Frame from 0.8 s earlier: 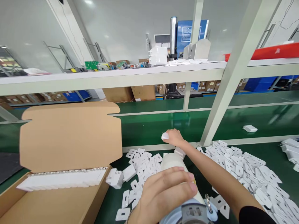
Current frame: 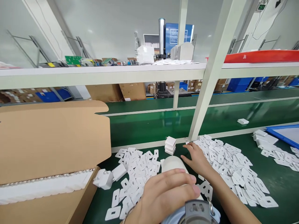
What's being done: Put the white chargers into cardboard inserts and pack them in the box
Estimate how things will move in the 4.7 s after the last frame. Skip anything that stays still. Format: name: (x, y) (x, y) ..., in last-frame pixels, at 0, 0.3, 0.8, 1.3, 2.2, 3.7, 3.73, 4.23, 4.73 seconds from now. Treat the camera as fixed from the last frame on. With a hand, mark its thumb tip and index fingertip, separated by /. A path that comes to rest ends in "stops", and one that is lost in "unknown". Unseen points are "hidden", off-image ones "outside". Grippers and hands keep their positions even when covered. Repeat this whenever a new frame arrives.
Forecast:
cream water bottle with blue rim: (182, 196) (185, 193) (205, 205) (208, 202) (206, 200) (202, 196) (202, 196) (203, 200) (203, 200)
left hand: (188, 212)/(197, 189) (191, 207)/(194, 183) (210, 221)/(218, 204) (214, 222)/(221, 201) outside/(221, 198) (206, 217)/(215, 191) (206, 217)/(214, 191) (209, 222)/(215, 195) (212, 221)/(215, 194)
right hand: (183, 154)/(182, 146) (193, 152)/(190, 147) (195, 155)/(191, 150) (194, 155)/(191, 151) (192, 155)/(190, 151) (191, 155)/(192, 154) stops

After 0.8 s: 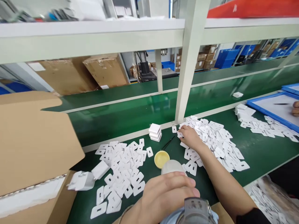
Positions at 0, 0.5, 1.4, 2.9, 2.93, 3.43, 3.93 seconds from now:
cream water bottle with blue rim: (182, 199) (185, 196) (182, 194) (178, 192) (178, 192) (180, 194) (180, 194)
left hand: (186, 216)/(195, 196) (190, 218)/(199, 192) outside/(199, 191) (181, 216)/(192, 184) (181, 215)/(191, 184) (186, 216)/(193, 187) (189, 214)/(192, 187)

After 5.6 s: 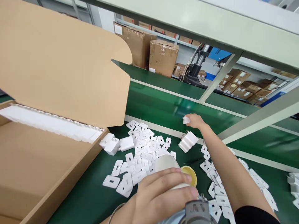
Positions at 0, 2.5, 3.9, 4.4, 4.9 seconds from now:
cream water bottle with blue rim: (177, 194) outside hidden hidden hidden
yellow bottle cap with handle: (189, 176) (188, 181) outside outside outside
white charger: (186, 120) (195, 140) stops
white charger: hidden hidden (157, 117) (156, 115) (177, 147)
left hand: (193, 222)/(196, 191) outside (152, 142)/(153, 136) (152, 117)/(152, 113) (171, 143)/(169, 137)
right hand: (186, 125)/(182, 120) (183, 184)/(186, 166) outside unknown

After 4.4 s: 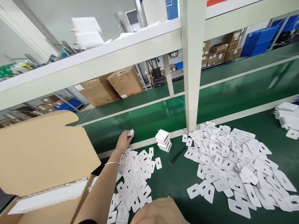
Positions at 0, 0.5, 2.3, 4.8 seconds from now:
white charger: (131, 133) (144, 152) (156, 170) (156, 170)
left hand: (132, 136)/(131, 132) (147, 150)/(145, 146) unknown

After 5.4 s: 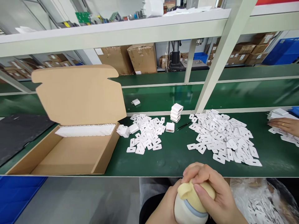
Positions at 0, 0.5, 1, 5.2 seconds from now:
cream water bottle with blue rim: (189, 210) (184, 184) (183, 210) hidden
yellow bottle cap with handle: (198, 195) (191, 168) (193, 178) hidden
left hand: outside/(195, 181) (190, 197)/(182, 169) (187, 221)/(195, 178) (147, 155)/(148, 153)
right hand: (196, 180)/(196, 187) (198, 165)/(189, 154) (226, 189)/(190, 167) (202, 149)/(198, 140)

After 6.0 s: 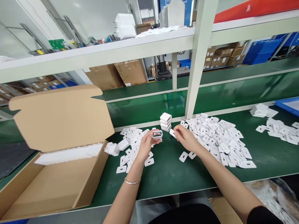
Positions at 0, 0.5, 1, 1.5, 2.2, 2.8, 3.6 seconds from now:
white charger: (157, 135) (165, 142) (161, 141) (161, 144) (163, 143) stops
white slotted cover plate: (173, 133) (170, 132) (161, 140) (162, 146) (164, 146) stops
left hand: (152, 130)/(159, 130) (160, 137)/(167, 140) (160, 141)/(164, 138) (159, 145)/(163, 140) (161, 144)/(167, 139) (161, 143)/(167, 140) (159, 141)/(167, 140)
right hand: (174, 132)/(174, 134) (172, 132)/(173, 133) (164, 142)/(161, 141) (164, 141)/(161, 139) (164, 141)/(162, 139) (164, 140)/(163, 140) (162, 143)/(163, 140)

